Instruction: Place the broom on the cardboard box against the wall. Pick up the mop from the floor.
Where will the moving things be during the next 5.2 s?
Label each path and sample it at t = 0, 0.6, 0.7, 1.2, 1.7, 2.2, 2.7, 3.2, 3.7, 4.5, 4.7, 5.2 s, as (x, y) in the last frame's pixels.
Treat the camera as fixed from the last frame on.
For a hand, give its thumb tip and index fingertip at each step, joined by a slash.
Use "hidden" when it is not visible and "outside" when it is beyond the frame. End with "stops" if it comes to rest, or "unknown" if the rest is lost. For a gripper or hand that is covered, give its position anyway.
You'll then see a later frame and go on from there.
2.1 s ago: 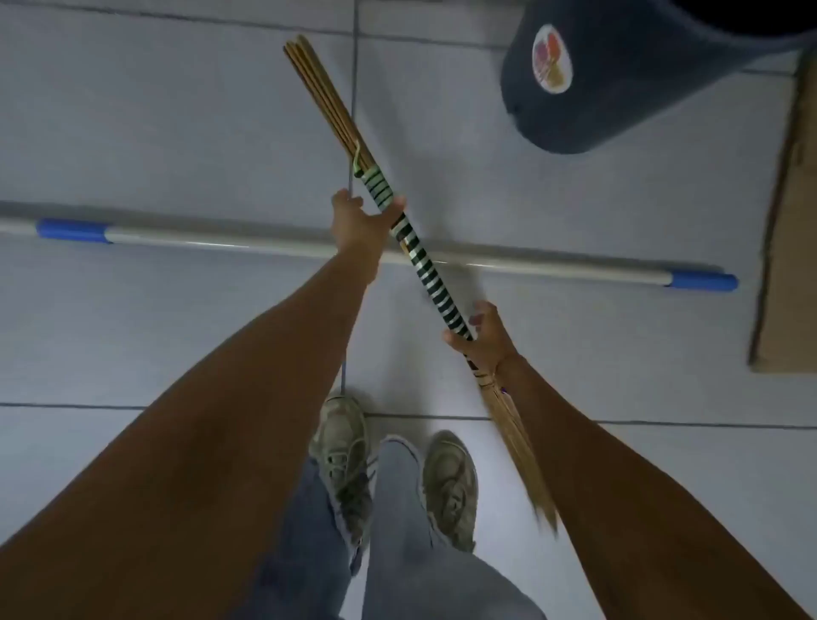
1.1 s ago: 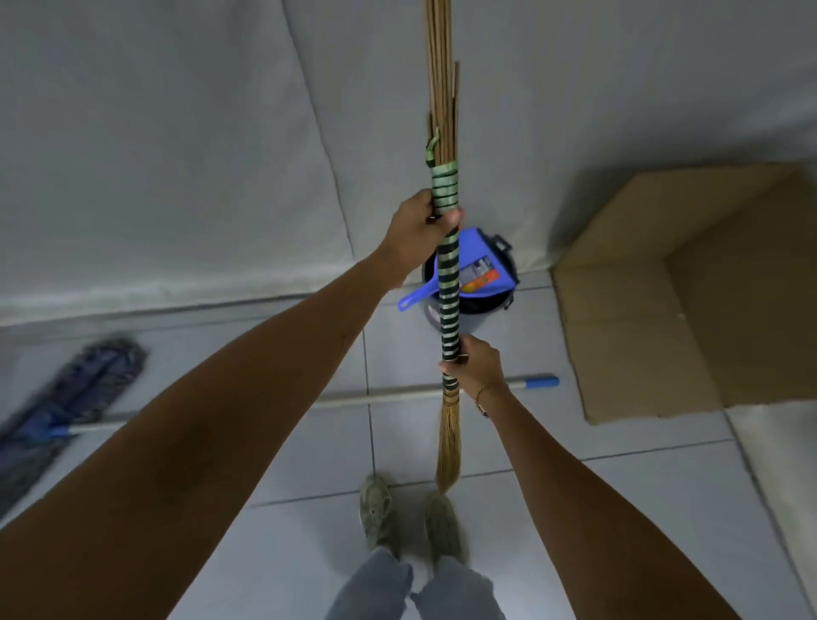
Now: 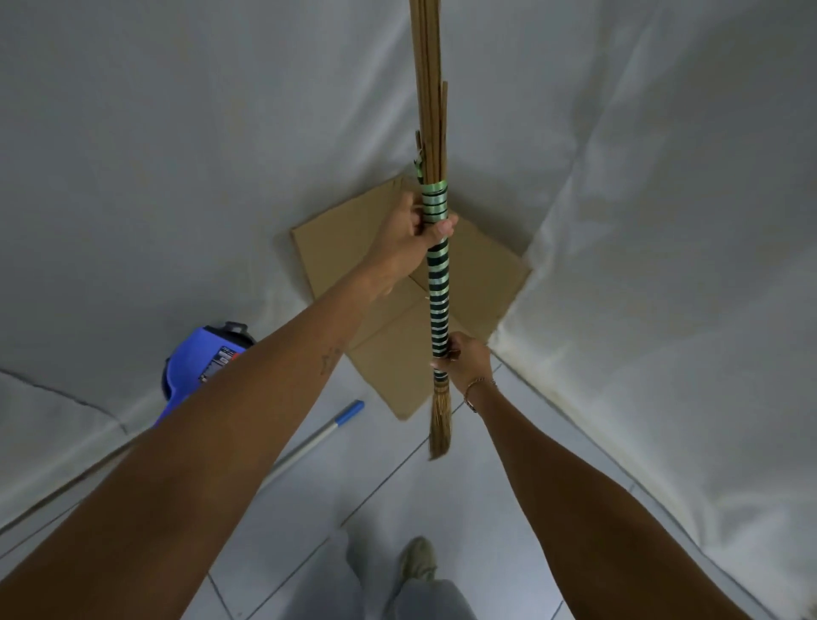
stick broom with green-striped wrap: (438, 279) (425, 215) (420, 206) (403, 217) (388, 223) (387, 220) (388, 217) (404, 285) stops
left hand: (449, 227)/(438, 207) (439, 119)/(432, 111) (433, 105)/(427, 96) (431, 109)/(422, 109) (411, 142)/(406, 135) (405, 158)/(400, 151) (406, 165)/(388, 158) (361, 202)/(345, 195) (276, 450)/(232, 466) outside outside outside
right hand: (430, 368)/(438, 348) (424, 251)/(428, 240) (422, 233)/(425, 222) (421, 214)/(421, 209) (404, 213)/(407, 210) (401, 214)/(405, 217) (411, 200)/(412, 201) (400, 212)/(396, 202) (320, 397)/(301, 376) (45, 576)/(85, 555) (1, 568)/(43, 553) (31, 575)/(24, 603)

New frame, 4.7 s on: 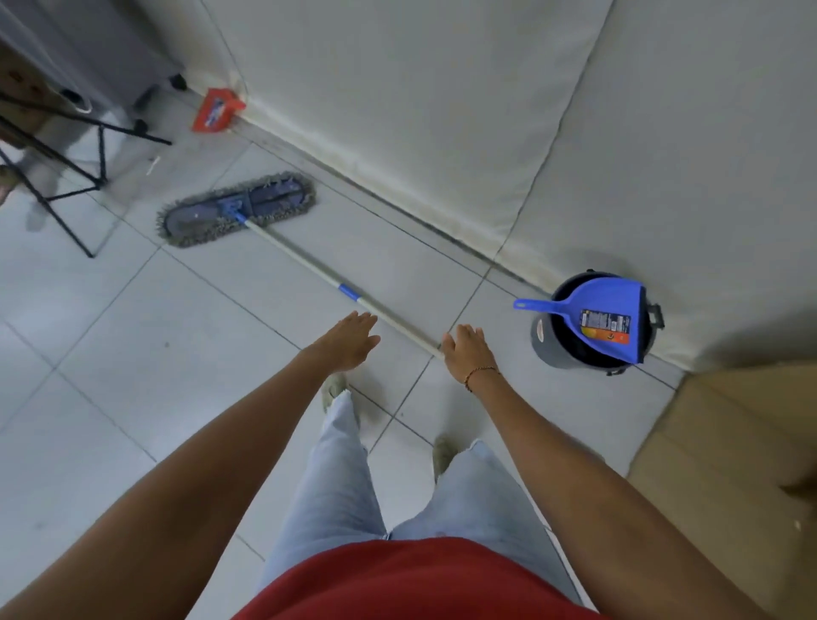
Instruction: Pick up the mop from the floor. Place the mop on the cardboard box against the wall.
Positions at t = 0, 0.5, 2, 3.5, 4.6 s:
blue flat mop with white handle: (360, 300) (360, 300) (345, 239) (389, 256) outside
left hand: (375, 336)/(372, 314) (351, 278)/(360, 268) (322, 236)/(324, 238) (401, 294)/(405, 283) outside
right hand: (450, 334)/(458, 343) (425, 313)/(410, 322) (399, 215)/(389, 222) outside unknown

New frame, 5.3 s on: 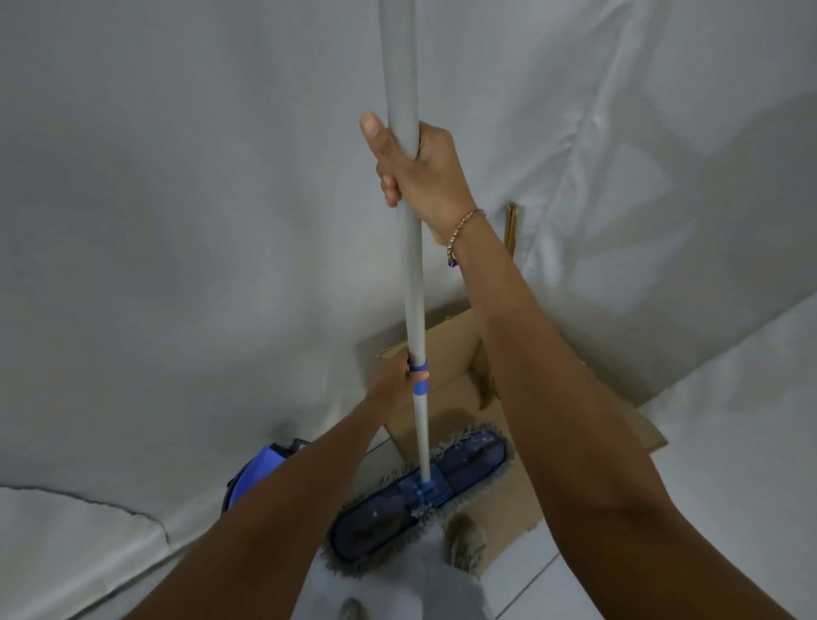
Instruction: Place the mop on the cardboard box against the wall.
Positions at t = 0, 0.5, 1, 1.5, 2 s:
blue flat mop with white handle: (416, 339) (461, 273) (452, 261) (429, 263) (427, 263)
left hand: (423, 372)/(422, 364) (455, 313)/(449, 308) (450, 303)/(444, 299) (430, 311)/(426, 306) (424, 298)/(421, 296)
right hand: (362, 120)/(392, 163) (437, 98)/(453, 126) (428, 117)/(441, 139) (404, 147)/(415, 164) (396, 155)/(408, 167)

